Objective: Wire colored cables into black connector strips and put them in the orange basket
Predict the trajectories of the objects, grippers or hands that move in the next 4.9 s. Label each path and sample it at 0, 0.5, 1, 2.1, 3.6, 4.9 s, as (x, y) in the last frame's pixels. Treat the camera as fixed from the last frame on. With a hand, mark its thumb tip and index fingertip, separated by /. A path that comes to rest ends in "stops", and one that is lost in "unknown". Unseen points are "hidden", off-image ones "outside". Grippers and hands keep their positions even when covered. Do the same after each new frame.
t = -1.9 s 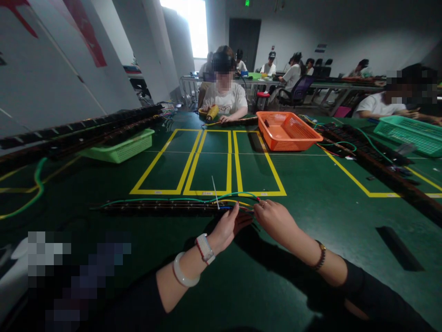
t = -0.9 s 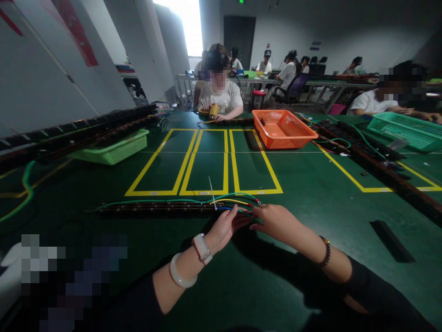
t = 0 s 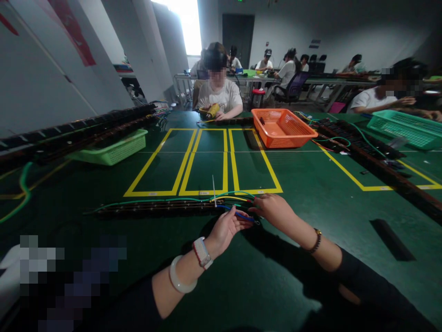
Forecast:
black connector strip with colored cables and white zip tie: (173, 207) (173, 207) (172, 208) (171, 208) (281, 129) (281, 130)
left hand: (236, 207)/(245, 214) (236, 206)/(244, 212) (252, 218)/(259, 241) (252, 219)/(256, 242) (251, 218)/(253, 243) (100, 140)/(87, 131)
right hand: (252, 209)/(256, 207) (250, 218)/(243, 216) (248, 216)/(245, 217) (217, 215)/(220, 198) (287, 133)/(302, 138) (252, 208)/(252, 193)

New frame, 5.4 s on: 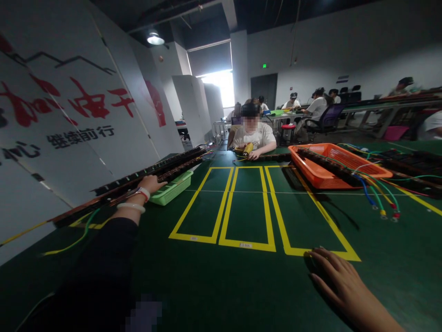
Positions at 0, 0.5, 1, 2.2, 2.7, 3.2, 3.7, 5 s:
black connector strip with colored cables: (162, 178) (167, 178) (172, 179) (214, 258) (217, 261) (223, 272) (219, 271) (219, 269)
right hand: (316, 279)/(309, 254) (315, 278)/(309, 254) (316, 278)/(309, 254) (300, 230)/(292, 228) (298, 295)/(302, 290) (300, 304)/(300, 305) (301, 301)/(294, 294) (307, 265)/(306, 264)

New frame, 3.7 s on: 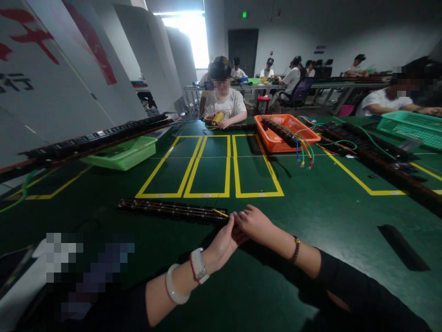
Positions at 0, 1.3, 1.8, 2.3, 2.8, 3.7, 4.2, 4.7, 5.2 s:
left hand: (236, 216)/(244, 218) (238, 216)/(244, 216) (237, 215)/(245, 216) (238, 215)/(244, 215) (238, 214)/(247, 218) (237, 215)/(244, 220) (243, 222)/(250, 224) (245, 222)/(251, 229) (245, 223)/(251, 229)
right hand: (238, 222)/(236, 220) (246, 201)/(246, 202) (243, 207)/(242, 201) (254, 221)/(259, 225) (255, 204)/(257, 208) (248, 233)/(254, 226) (257, 219)/(251, 221) (260, 197)/(260, 196) (237, 219)/(237, 218)

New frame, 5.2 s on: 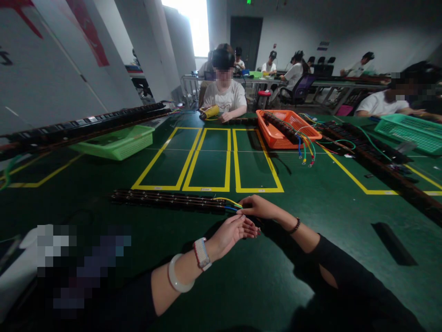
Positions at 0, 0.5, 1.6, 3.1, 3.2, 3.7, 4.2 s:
left hand: (245, 218)/(252, 223) (235, 207)/(249, 212) (229, 202)/(243, 200) (233, 207)/(238, 211) (233, 207)/(237, 211) (232, 204)/(244, 209) (233, 205)/(244, 212)
right hand: (238, 213)/(237, 212) (239, 209)/(240, 211) (238, 212)/(241, 214) (240, 218)/(234, 210) (239, 221)/(235, 209) (252, 225)/(242, 219) (252, 226)/(245, 223)

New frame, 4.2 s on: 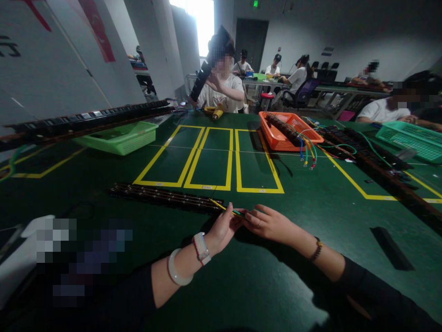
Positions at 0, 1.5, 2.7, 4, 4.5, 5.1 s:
left hand: (234, 204)/(244, 211) (234, 201)/(242, 211) (235, 204)/(245, 208) (235, 204)/(243, 211) (238, 205)/(245, 212) (250, 217)/(253, 225)
right hand: (252, 225)/(245, 222) (253, 202)/(252, 203) (256, 222)/(258, 223) (253, 204)/(255, 205) (257, 216)/(248, 213) (251, 212)/(252, 213)

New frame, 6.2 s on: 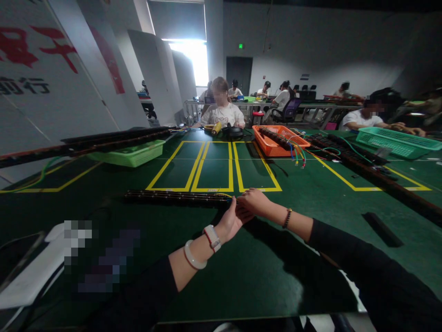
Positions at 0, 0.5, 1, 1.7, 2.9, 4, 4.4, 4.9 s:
left hand: (235, 197)/(247, 204) (237, 201)/(240, 203) (238, 201)/(242, 204) (241, 199)/(246, 202) (241, 201)/(245, 205) (242, 201)/(246, 208) (263, 230)/(254, 240) (268, 257)/(258, 263)
right hand: (240, 203)/(243, 205) (242, 211)/(237, 204) (246, 210)/(244, 208) (249, 192)/(249, 192) (253, 211)/(254, 211) (251, 221)/(241, 207) (257, 209)/(257, 212) (241, 208)/(241, 192)

